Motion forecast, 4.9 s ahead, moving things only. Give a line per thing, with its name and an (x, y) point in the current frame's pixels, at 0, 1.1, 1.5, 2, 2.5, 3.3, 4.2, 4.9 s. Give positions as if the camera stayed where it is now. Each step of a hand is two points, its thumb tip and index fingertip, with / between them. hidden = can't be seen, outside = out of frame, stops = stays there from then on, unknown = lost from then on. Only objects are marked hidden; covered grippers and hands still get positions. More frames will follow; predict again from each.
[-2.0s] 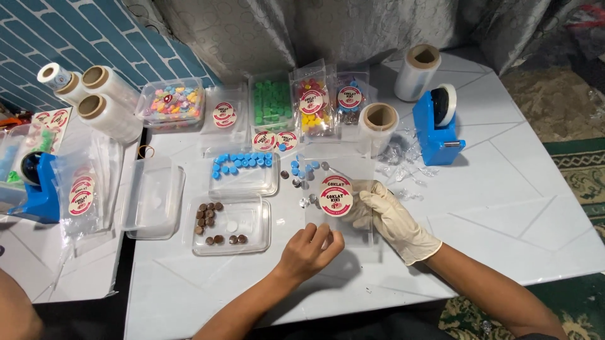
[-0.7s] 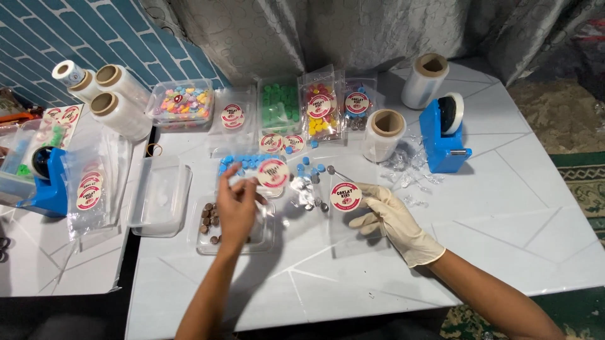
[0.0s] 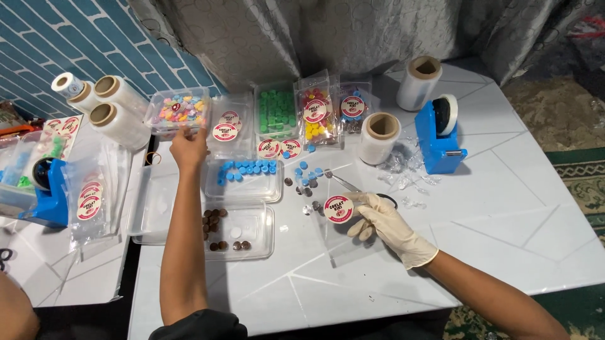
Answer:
clear plastic bag with round red label: (339, 211) (337, 216) (338, 215) (329, 232) (327, 242) (232, 145) (223, 133) (224, 107)
left hand: (203, 131)/(191, 130) (226, 148)/(235, 138) (239, 147)/(230, 126) (303, 207)/(312, 196) (305, 213)/(312, 206) (216, 155)/(213, 147) (223, 156)/(231, 139) (203, 124)/(199, 107)
right hand: (359, 209)/(347, 197) (356, 211)/(344, 199) (358, 211)/(346, 197) (346, 228)/(337, 225) (344, 228)/(338, 219) (356, 207)/(348, 202) (348, 217)/(341, 208) (347, 219)/(339, 212)

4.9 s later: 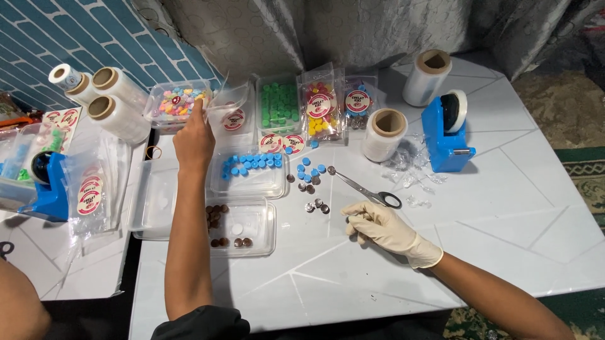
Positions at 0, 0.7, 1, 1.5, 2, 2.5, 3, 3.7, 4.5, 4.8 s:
clear plastic bag with round red label: (225, 102) (230, 119) (231, 108) (228, 102) (233, 107) (283, 124) (352, 226) (330, 246) (317, 238) (315, 236)
left hand: (204, 119)/(199, 102) (243, 144)/(238, 136) (225, 124)/(224, 124) (220, 119)/(219, 119) (208, 102)/(208, 109) (257, 152)/(261, 155) (361, 301)/(352, 251) (323, 230)/(319, 204) (336, 231)/(327, 225) (337, 234)/(330, 225)
right hand: (351, 219)/(343, 212) (349, 224)/(341, 216) (349, 226)/(341, 217) (349, 227)/(341, 218) (347, 226)/(340, 219) (360, 211)/(351, 203) (365, 201)/(356, 194) (344, 230)/(335, 212) (336, 244)/(332, 228) (337, 244)/(335, 228)

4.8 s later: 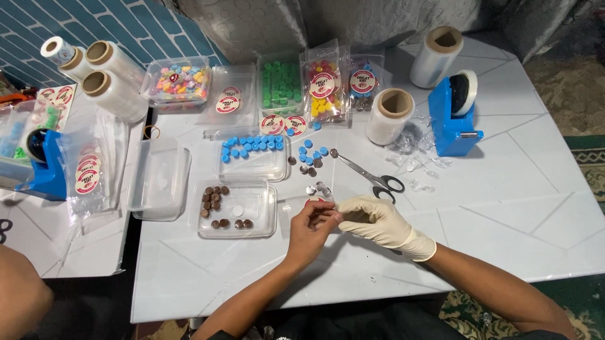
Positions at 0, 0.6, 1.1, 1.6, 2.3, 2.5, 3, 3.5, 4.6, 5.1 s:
clear plastic bag with round red label: (317, 217) (316, 212) (312, 220) (311, 217) (313, 219) (313, 219) (311, 212) (312, 217) (323, 218) (331, 196)
left hand: (339, 216)/(333, 206) (336, 216)/(336, 215) (339, 217)/(335, 213) (343, 222)/(337, 215) (345, 226)/(337, 219) (350, 231)/(337, 220) (325, 232)/(321, 222) (327, 228)/(313, 210) (354, 267)/(348, 256) (337, 227)/(317, 193)
right hand: (339, 225)/(337, 209) (337, 230)/(336, 212) (337, 221)/(334, 211) (344, 214)/(342, 215) (345, 219)/(343, 219) (344, 220)/(343, 221) (353, 210)/(356, 212) (351, 225)/(348, 227) (354, 228)/(329, 223) (380, 208)/(349, 190)

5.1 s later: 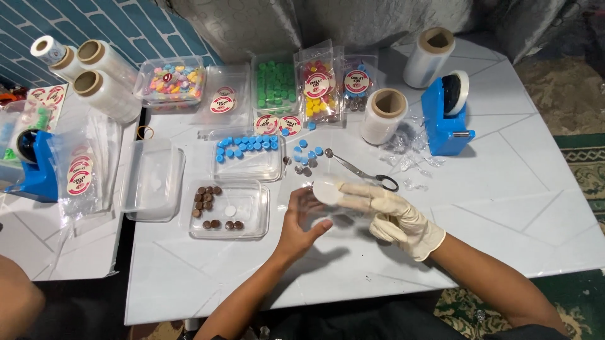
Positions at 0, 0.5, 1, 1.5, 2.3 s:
clear plastic bag with round red label: (326, 194) (297, 205) (312, 212) (307, 208) (310, 215)
left hand: (332, 224)/(313, 191) (317, 226)/(280, 167) (335, 238)/(312, 179) (324, 224)/(305, 179) (307, 213)/(311, 189)
right hand: (374, 206)/(344, 187) (361, 232)/(331, 210) (335, 263)/(314, 219) (341, 240)/(321, 213) (349, 231)/(327, 212)

